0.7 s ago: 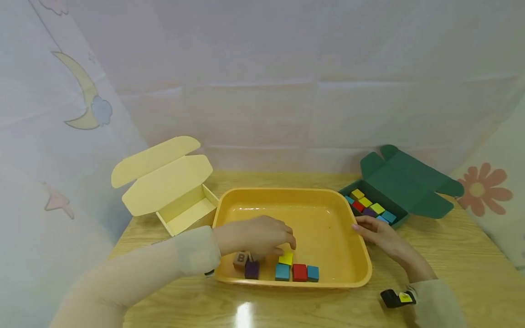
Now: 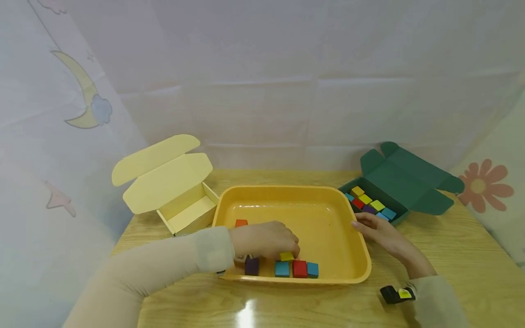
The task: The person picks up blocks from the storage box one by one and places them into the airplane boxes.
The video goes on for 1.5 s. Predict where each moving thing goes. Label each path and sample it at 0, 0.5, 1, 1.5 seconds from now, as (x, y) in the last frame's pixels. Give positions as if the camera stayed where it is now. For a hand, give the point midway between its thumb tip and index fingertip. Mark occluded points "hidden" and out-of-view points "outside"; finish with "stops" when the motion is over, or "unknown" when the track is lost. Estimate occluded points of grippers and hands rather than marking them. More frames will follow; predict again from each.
bright yellow block: (287, 256) (288, 243) (261, 215) hidden
left hand: (293, 261) (292, 245) (267, 219) unknown

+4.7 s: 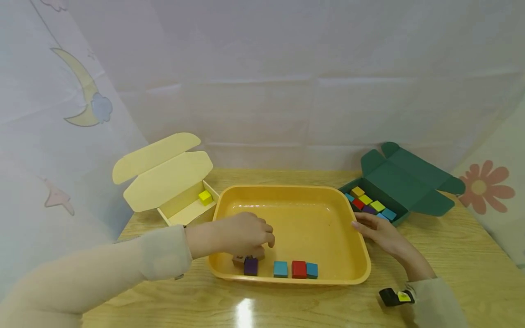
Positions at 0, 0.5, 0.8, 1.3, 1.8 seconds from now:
left hand: (272, 250) (286, 265) (286, 272) (286, 276) unknown

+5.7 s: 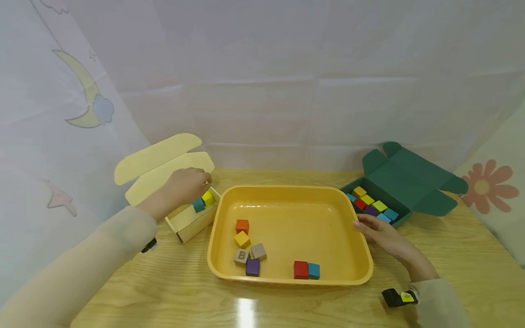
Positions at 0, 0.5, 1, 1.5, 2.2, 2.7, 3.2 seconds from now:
left hand: (213, 185) (239, 201) (264, 229) (266, 248) (264, 253) (264, 253) unknown

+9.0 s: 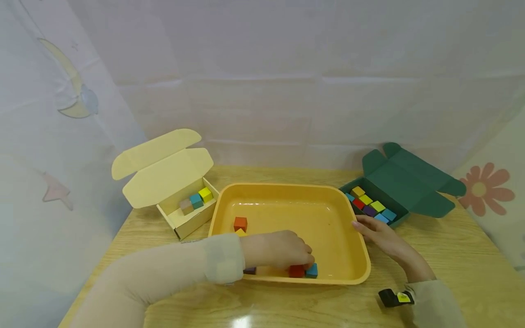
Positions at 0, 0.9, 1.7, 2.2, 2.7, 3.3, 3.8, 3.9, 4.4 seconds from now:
red block: (297, 270) (273, 244) (214, 215) (186, 202) (175, 207) (176, 211) stops
left hand: (305, 267) (279, 246) (220, 218) (190, 205) (180, 210) (179, 213) (179, 213) (178, 213) (192, 199)

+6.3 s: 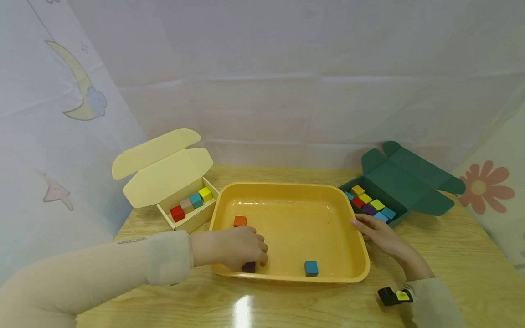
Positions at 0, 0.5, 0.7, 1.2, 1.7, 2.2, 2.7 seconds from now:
purple block: (249, 266) (251, 268) (256, 267) (258, 255) (242, 231) (223, 210) hidden
left hand: (256, 264) (256, 268) (260, 267) (262, 256) (253, 233) (232, 211) unknown

